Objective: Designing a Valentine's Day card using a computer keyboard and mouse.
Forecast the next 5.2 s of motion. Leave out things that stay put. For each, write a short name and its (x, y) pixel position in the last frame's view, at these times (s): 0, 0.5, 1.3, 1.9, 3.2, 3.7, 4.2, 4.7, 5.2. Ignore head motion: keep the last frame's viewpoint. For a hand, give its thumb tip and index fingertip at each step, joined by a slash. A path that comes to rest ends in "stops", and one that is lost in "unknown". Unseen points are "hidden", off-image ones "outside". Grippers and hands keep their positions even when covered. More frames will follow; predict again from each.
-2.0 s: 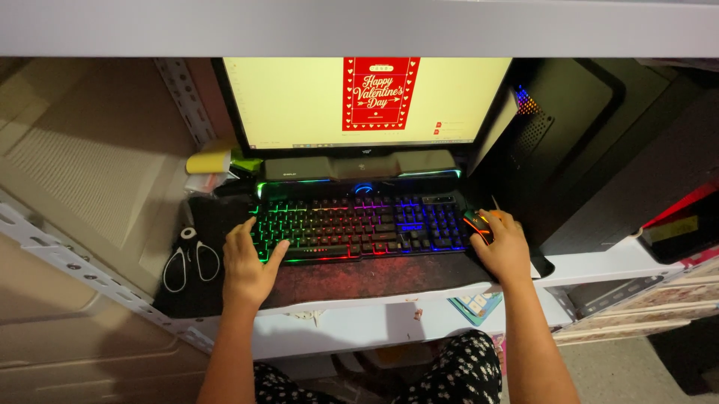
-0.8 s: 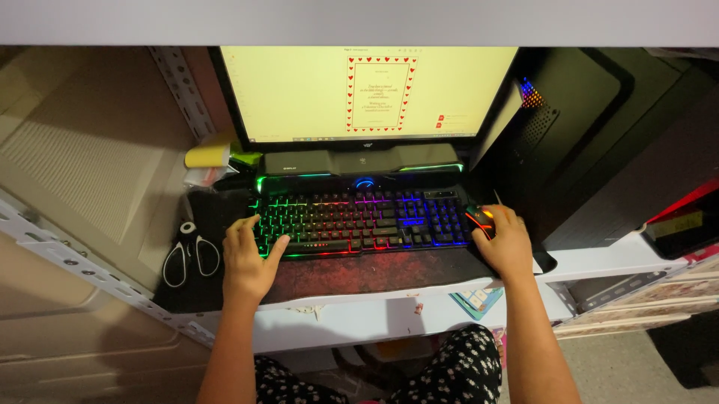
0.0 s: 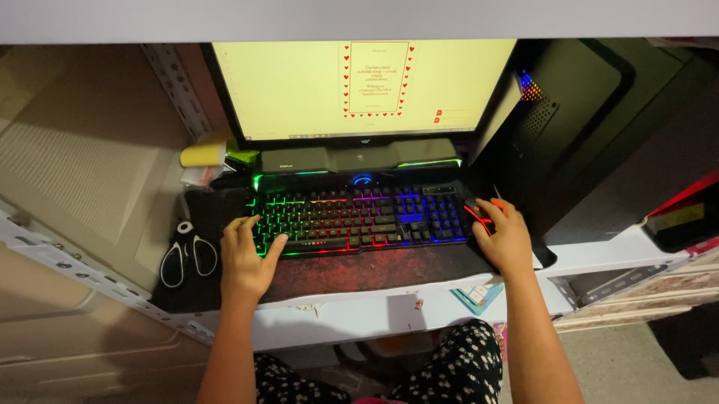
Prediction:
left hand: (284, 237)/(257, 219) (284, 238)/(258, 219) (283, 237)/(258, 219) (284, 238)/(258, 220) (284, 237)/(259, 220) (284, 240)/(259, 220) (283, 240)/(258, 222) (258, 247)/(252, 236) (249, 256)/(253, 235)

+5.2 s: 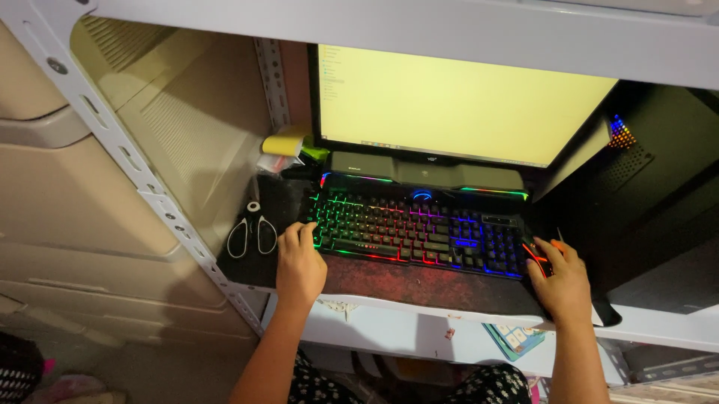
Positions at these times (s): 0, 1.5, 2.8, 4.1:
left hand: (306, 245)/(314, 227) (314, 258)/(312, 224) (313, 256)/(312, 225) (309, 250)/(313, 223)

